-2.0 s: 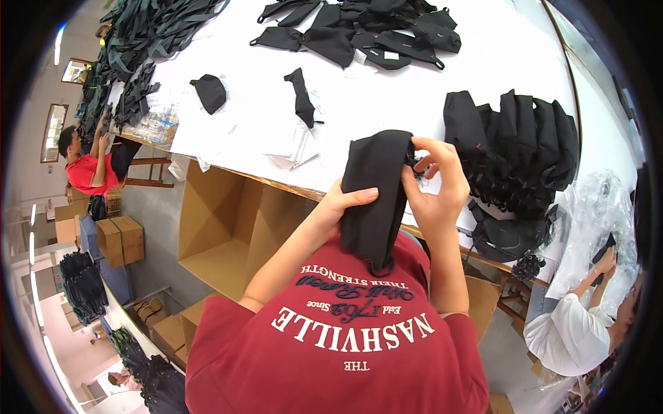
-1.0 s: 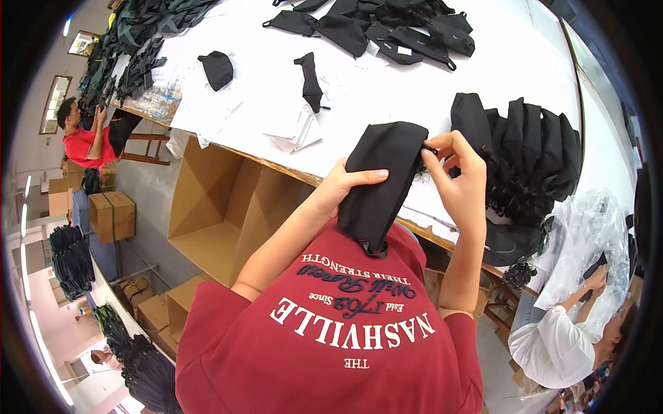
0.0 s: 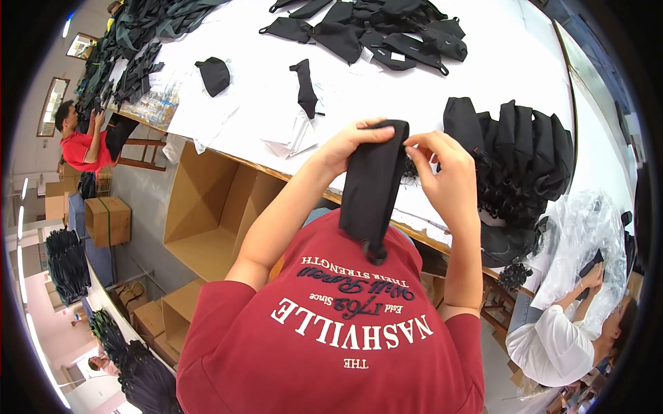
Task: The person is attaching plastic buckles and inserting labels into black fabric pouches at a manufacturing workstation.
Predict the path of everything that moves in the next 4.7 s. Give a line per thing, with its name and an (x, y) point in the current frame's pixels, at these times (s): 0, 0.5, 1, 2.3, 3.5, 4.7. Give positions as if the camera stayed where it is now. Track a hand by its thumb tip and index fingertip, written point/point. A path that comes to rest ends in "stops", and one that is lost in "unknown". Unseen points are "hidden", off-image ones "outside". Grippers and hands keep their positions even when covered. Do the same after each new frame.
black fabric pouch with loop: (372, 184) (345, 147) (347, 160) (352, 162) (351, 149) (470, 116)
left hand: (387, 128)/(397, 130) (342, 85)/(353, 87) (359, 96)/(361, 101) (347, 154)/(362, 155) (350, 142)/(358, 138) (349, 132)/(356, 137)
right hand: (411, 154)/(412, 150) (368, 209)/(367, 204) (374, 203)/(374, 199) (372, 199)/(371, 194) (358, 217)/(357, 210) (462, 147)/(464, 123)

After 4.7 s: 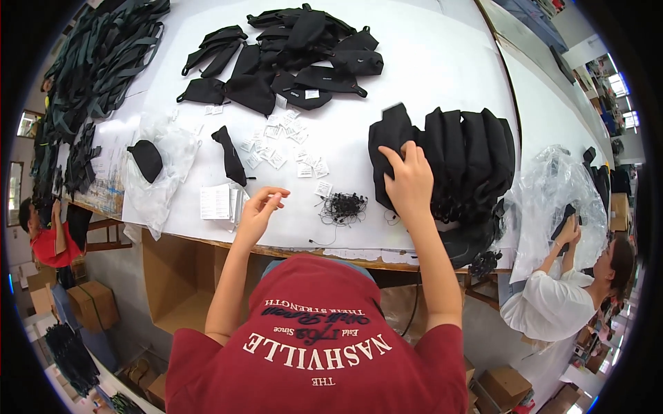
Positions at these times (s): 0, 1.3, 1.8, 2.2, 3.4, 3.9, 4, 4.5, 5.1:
paper hang tag: (215, 202) (218, 200) (218, 201) (213, 201) (203, 241) (210, 252) (222, 244) (213, 236) (225, 194)
thin black tag string: hidden hidden (353, 196) (364, 195) (258, 231) hidden hidden hidden (258, 200)
left hand: (279, 197)/(287, 197) (222, 201)/(204, 190) (218, 200)/(205, 191) (207, 195)/(197, 193) (231, 246)/(232, 230) unknown
right hand: (392, 175)/(388, 152) (331, 205)/(333, 201) (349, 198)/(353, 197) (364, 188)/(364, 189) (261, 234)/(263, 229) (251, 236)/(251, 229) (256, 241)/(256, 234) (257, 230)/(256, 223) (253, 202)/(260, 203)

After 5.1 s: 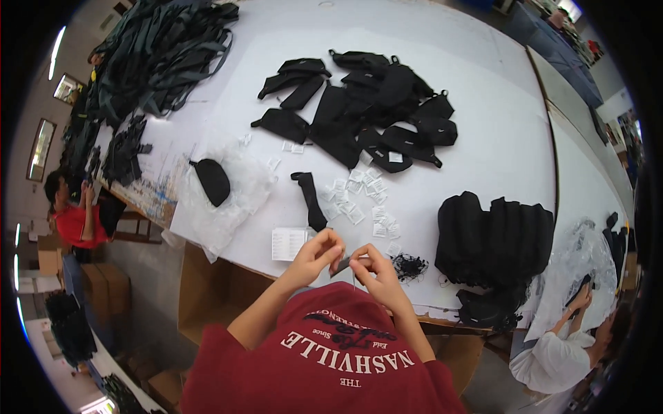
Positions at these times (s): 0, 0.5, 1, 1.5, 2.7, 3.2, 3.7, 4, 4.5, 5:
black fabric pouch with loop: (311, 201) (330, 201) (332, 192) (349, 205) (338, 261) (342, 278) (347, 279) (348, 280) (347, 284) (341, 281)
paper hang tag: (340, 266) (360, 256) (360, 262) (375, 261) (337, 277) (344, 289) (347, 289) (341, 287) (341, 290) (357, 296)
thin black tag string: (352, 265) (366, 253) (367, 254) hidden (345, 266) hidden hidden hidden hidden hidden
left hand: (339, 250)/(340, 251) (309, 175)/(302, 188) (321, 158)/(311, 160) (346, 197)/(344, 180) (326, 252)/(325, 250) (342, 263)/(342, 264) (346, 270)/(344, 270) (345, 270)/(342, 265) (345, 271)/(343, 254) (361, 285)/(363, 280)
right hand: (348, 267)/(353, 267) (368, 257)/(370, 261) (369, 264)/(369, 266) (384, 253)/(383, 254) (353, 261)/(357, 257) (349, 263)/(347, 255) (347, 265)/(349, 257) (345, 270)/(348, 262) (344, 272)/(348, 264) (349, 238)/(348, 236)

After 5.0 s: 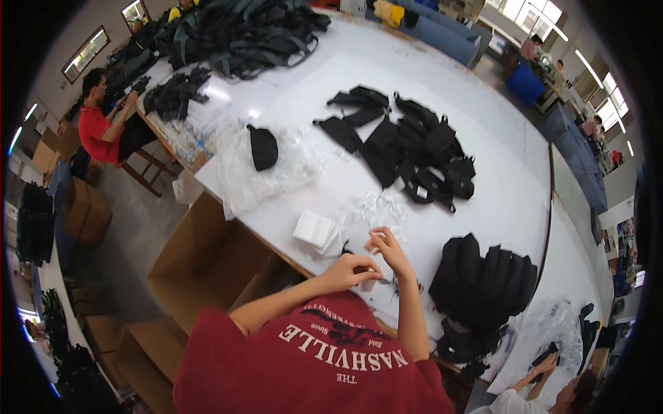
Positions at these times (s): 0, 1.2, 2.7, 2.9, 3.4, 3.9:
black fabric pouch with loop: (357, 266) (372, 266) (366, 266) (364, 269) (357, 276) (344, 286)
left hand: (375, 274)/(377, 271) (354, 267)/(357, 265) (346, 275)/(353, 273) (341, 274)/(350, 271) (336, 279)/(346, 273) (330, 290)/(335, 288)
right hand: (372, 234)/(370, 234) (385, 263)/(382, 249) (385, 258)/(381, 240) (380, 265)/(374, 254) (363, 278)/(364, 274) (353, 293)/(353, 288)

